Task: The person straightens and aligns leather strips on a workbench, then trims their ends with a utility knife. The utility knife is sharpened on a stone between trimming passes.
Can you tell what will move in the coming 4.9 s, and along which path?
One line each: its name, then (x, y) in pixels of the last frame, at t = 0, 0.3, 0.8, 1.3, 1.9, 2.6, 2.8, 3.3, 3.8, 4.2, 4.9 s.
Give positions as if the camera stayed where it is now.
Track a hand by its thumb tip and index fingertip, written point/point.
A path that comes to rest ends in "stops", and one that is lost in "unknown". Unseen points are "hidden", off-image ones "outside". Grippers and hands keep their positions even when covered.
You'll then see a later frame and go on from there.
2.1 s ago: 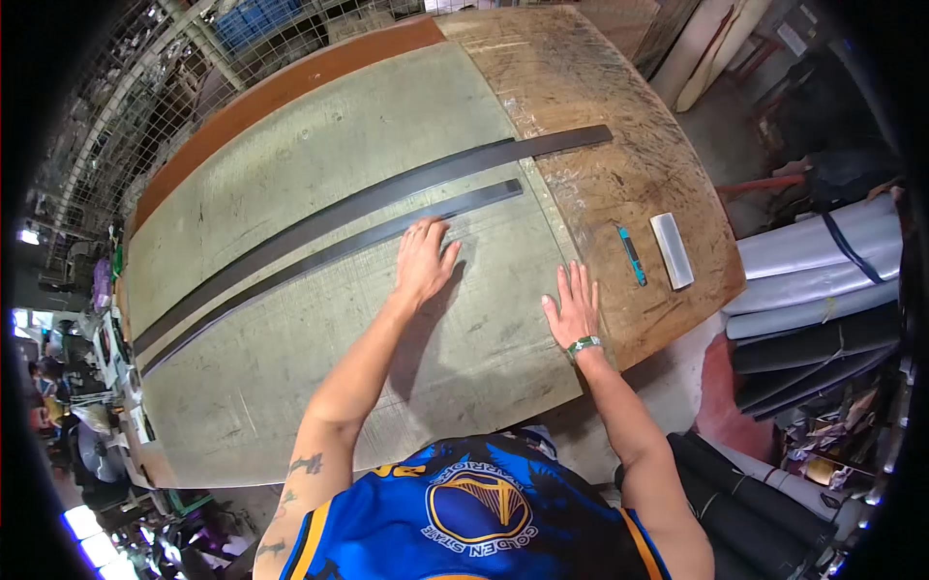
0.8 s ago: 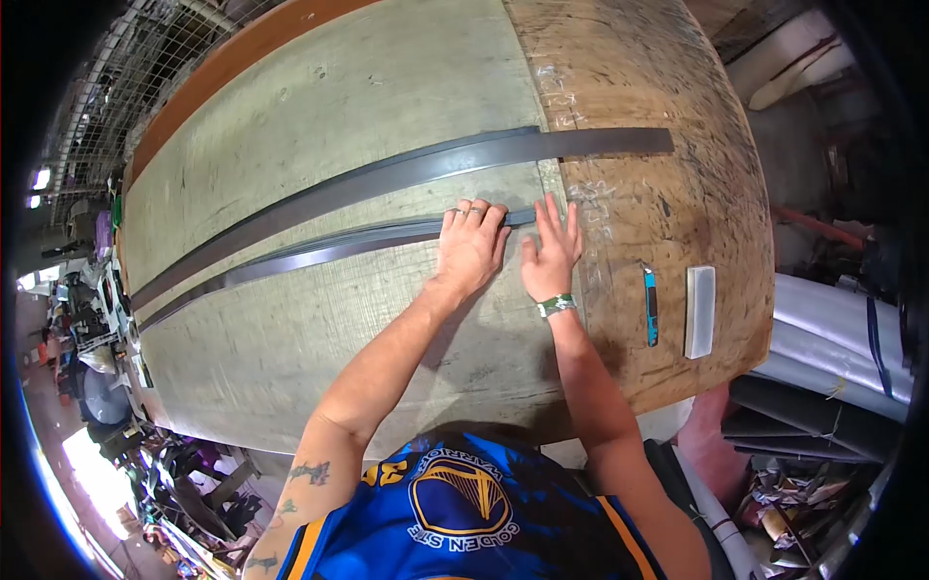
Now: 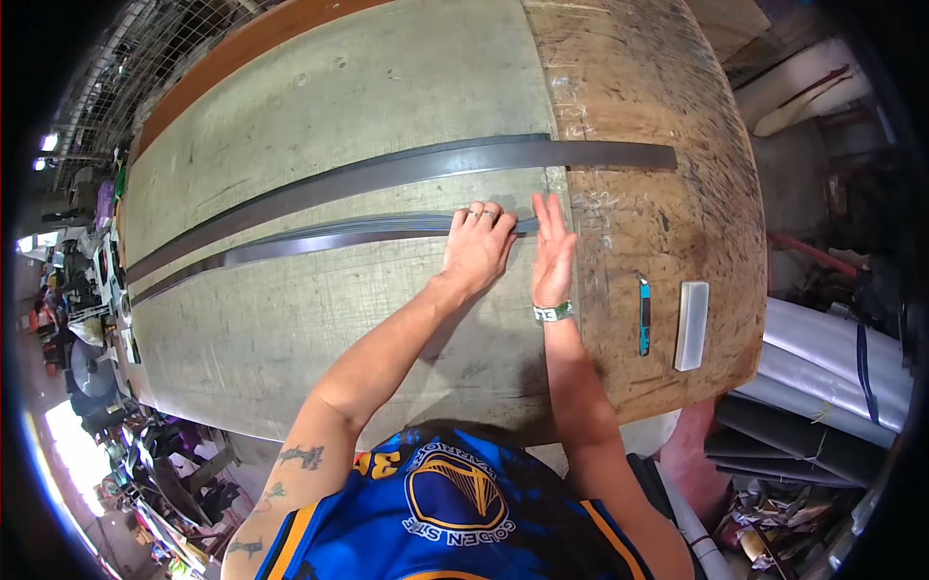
bundle of narrow dark leather strips: (334, 235) (324, 237) (300, 243) (306, 245) (246, 267) (191, 288) (184, 298) (168, 295) (180, 279) (207, 271) (211, 265)
left hand: (513, 236)/(513, 218) (515, 237)/(510, 221) (495, 240)/(492, 225) (435, 250)/(445, 228) (430, 251)/(437, 226) (238, 284)/(227, 274) (198, 295)/(190, 287) (159, 307)/(151, 299) (148, 286)/(149, 290) (145, 285)/(146, 287) (184, 299)/(175, 264)
right hand: (586, 235)/(560, 196) (607, 245)/(583, 196) (528, 238)/(521, 220) (532, 244)/(513, 222) (459, 245)/(454, 221) (470, 234)/(470, 215) (466, 239)/(471, 222) (472, 236)/(490, 220) (470, 209)/(473, 199) (466, 209)/(477, 201) (299, 257)/(303, 215)

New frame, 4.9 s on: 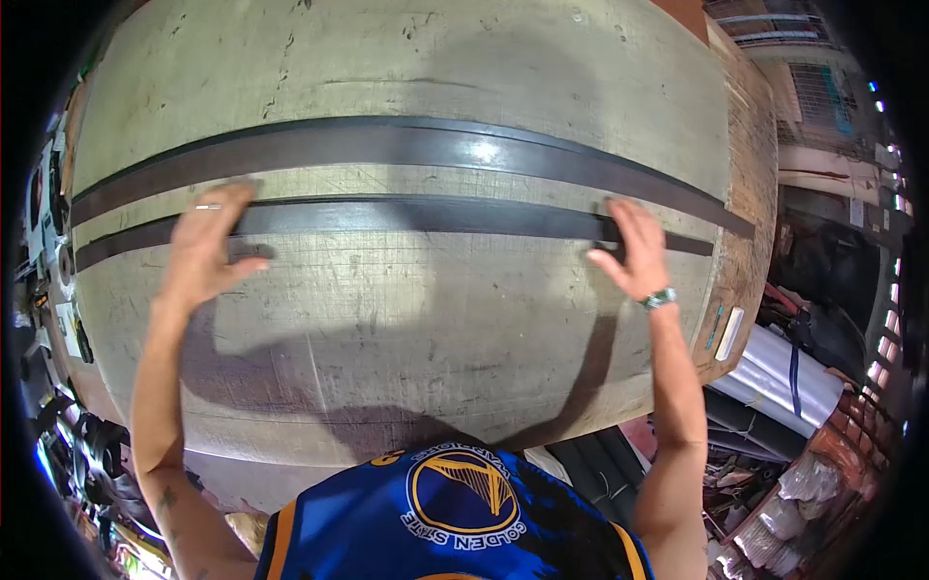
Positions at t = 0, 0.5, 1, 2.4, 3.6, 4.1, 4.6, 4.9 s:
bundle of narrow dark leather strips: (404, 215) (464, 204) (558, 223) (567, 268) (347, 192) (208, 209) (213, 185) (277, 174)
left hand: (262, 267)/(248, 190) (295, 230)/(296, 195) (469, 250)/(485, 196) (673, 269)/(675, 252) (244, 203)/(220, 182) (162, 235)/(137, 225) (141, 204)/(118, 204) (137, 208)/(114, 193)
right hand: (592, 251)/(614, 205) (554, 233)/(566, 211) (638, 248)/(650, 229) (691, 275)/(698, 249) (686, 241)/(691, 228) (679, 241)/(688, 229) (682, 243)/(694, 233) (687, 240)/(694, 229)

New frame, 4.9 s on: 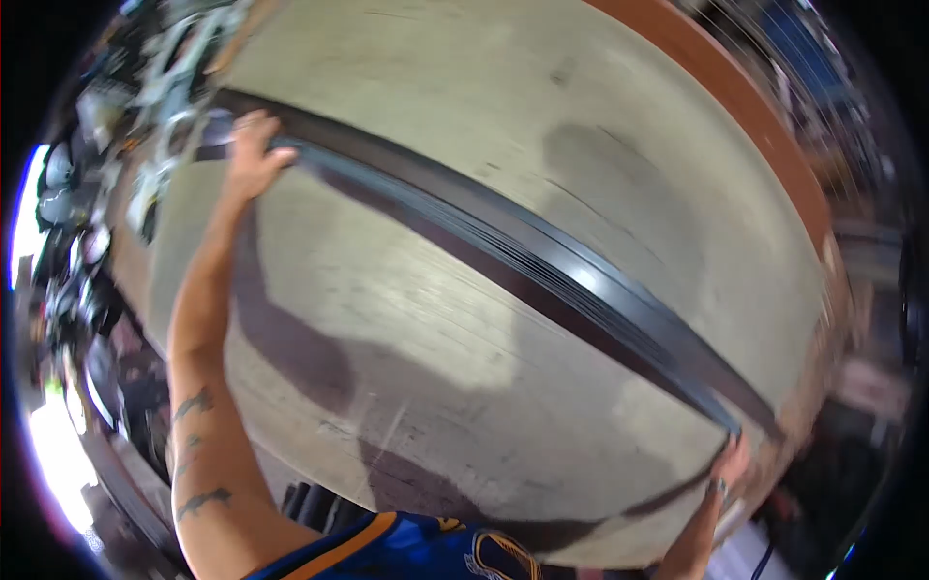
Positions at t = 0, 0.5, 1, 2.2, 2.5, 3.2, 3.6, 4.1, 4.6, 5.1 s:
bundle of narrow dark leather strips: (479, 244) (486, 348) (462, 356) (547, 381) (593, 387) (514, 372) stops
long wide dark brown leather strip: (537, 238) (537, 238) (537, 238) (537, 238) (537, 238) (537, 238) (634, 293) (651, 269) (654, 259) (732, 334)
left hand: (288, 152)/(272, 119) (251, 187)/(241, 193) (239, 214)/(232, 220) (553, 422)/(573, 389) (600, 457)/(615, 421) (710, 446)/(701, 413) (683, 350)/(668, 330) (711, 338)/(708, 333) (676, 282)/(661, 279) (652, 294)/(652, 249)
right hand: (734, 436)/(743, 428) (718, 463)/(726, 455) (714, 479)/(720, 470) (715, 479)/(729, 463) (714, 474)/(732, 459) (779, 424)/(769, 417) (795, 431)/(789, 425) (792, 427)/(787, 421) (790, 399)/(786, 394) (790, 401)/(785, 400)

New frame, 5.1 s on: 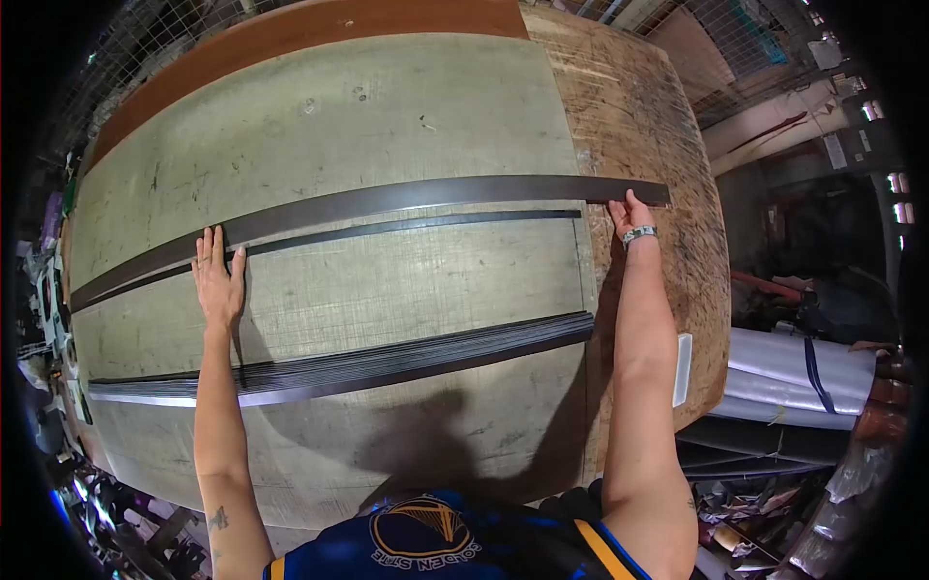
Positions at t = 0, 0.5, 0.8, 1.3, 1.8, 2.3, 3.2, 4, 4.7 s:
bundle of narrow dark leather strips: (334, 373) (334, 373) (282, 373) (224, 365) (210, 352) (188, 273) (158, 282) (197, 276) (302, 245)
long wide dark brown leather strip: (370, 199) (344, 196) (359, 207) stops
left hand: (238, 250)/(216, 227) (241, 262)/(225, 258) (320, 408)/(294, 362) (286, 408)/(270, 386) (163, 381)/(147, 365) (141, 306)/(127, 291) (88, 305)/(89, 308) (125, 299)/(120, 279) (263, 262)/(251, 243)
right hand: (629, 186)/(621, 191) (620, 202)/(618, 207) (383, 371)/(391, 315) (341, 399)/(333, 377) (347, 358)/(345, 339) (318, 250)/(318, 230) (334, 247)/(355, 224) (318, 258)/(313, 236) (413, 297)/(419, 267)

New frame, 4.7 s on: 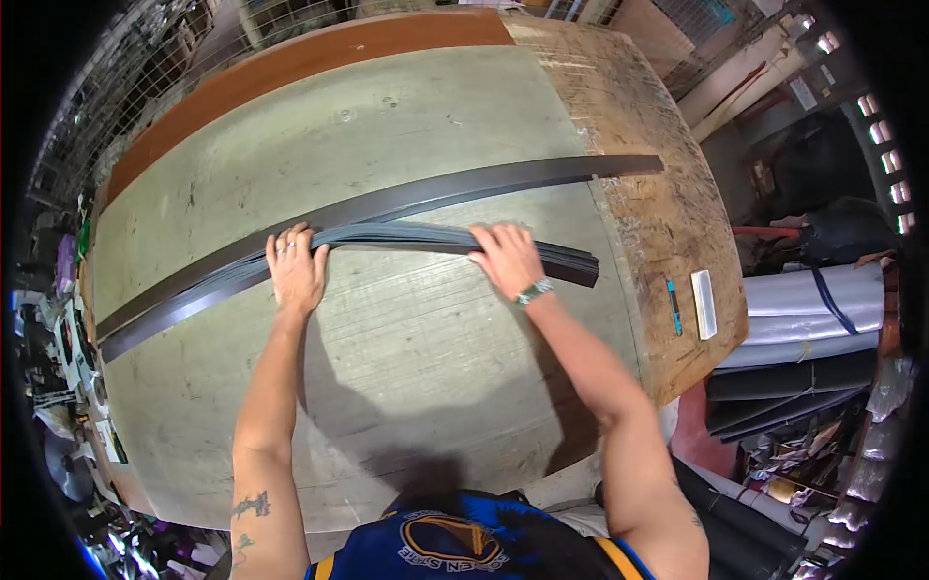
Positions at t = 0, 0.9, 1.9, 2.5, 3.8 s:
bundle of narrow dark leather strips: (356, 233) (390, 213) (416, 212) (426, 207) (427, 218)
left hand: (324, 248)/(310, 231) (392, 237)/(371, 206) (558, 196)/(560, 177) (565, 195)/(574, 179) (571, 193)/(574, 179)
right hand: (471, 257)/(474, 229) (540, 192)/(532, 171) (637, 174)/(612, 156) (578, 195)/(588, 177) (639, 187)/(604, 164)

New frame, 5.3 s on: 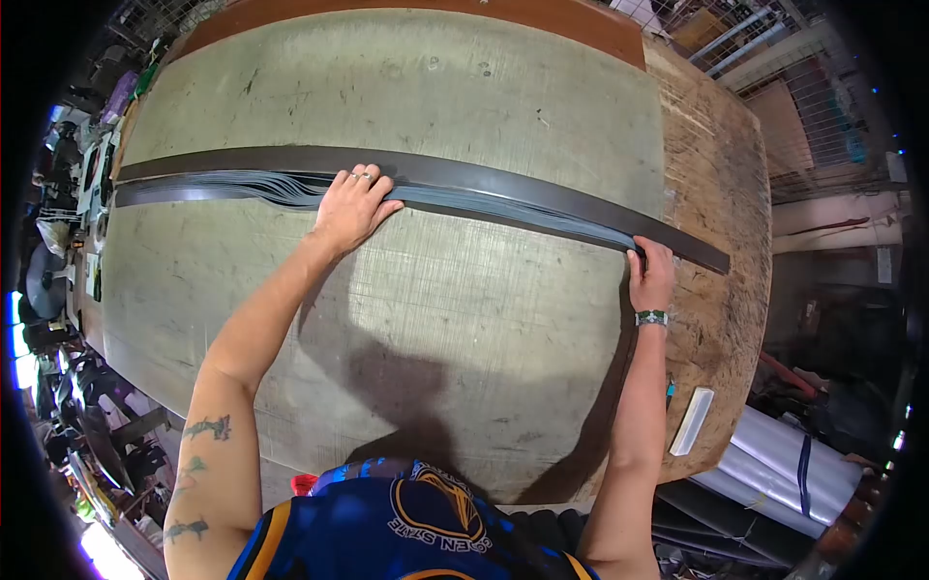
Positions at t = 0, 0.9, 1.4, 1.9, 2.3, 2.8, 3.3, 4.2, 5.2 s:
bundle of narrow dark leather strips: (385, 196) (247, 188) (209, 187) (202, 189) (199, 187) (211, 185) (249, 186) (433, 199) (434, 204)
left hand: (399, 205)/(382, 187) (244, 211)/(235, 189) (147, 204)/(140, 194) (132, 179)/(132, 180) (126, 179)/(126, 177) (138, 192)/(136, 173) (158, 195)/(150, 170) (340, 191)/(340, 159) (344, 200)/(341, 164)
right hand: (633, 253)/(639, 238) (465, 208)/(473, 190) (481, 211)/(499, 194) (482, 212)/(504, 197) (483, 212)/(499, 197) (485, 213)/(496, 196) (466, 209)/(472, 190) (622, 253)/(625, 231) (534, 270)/(566, 237)

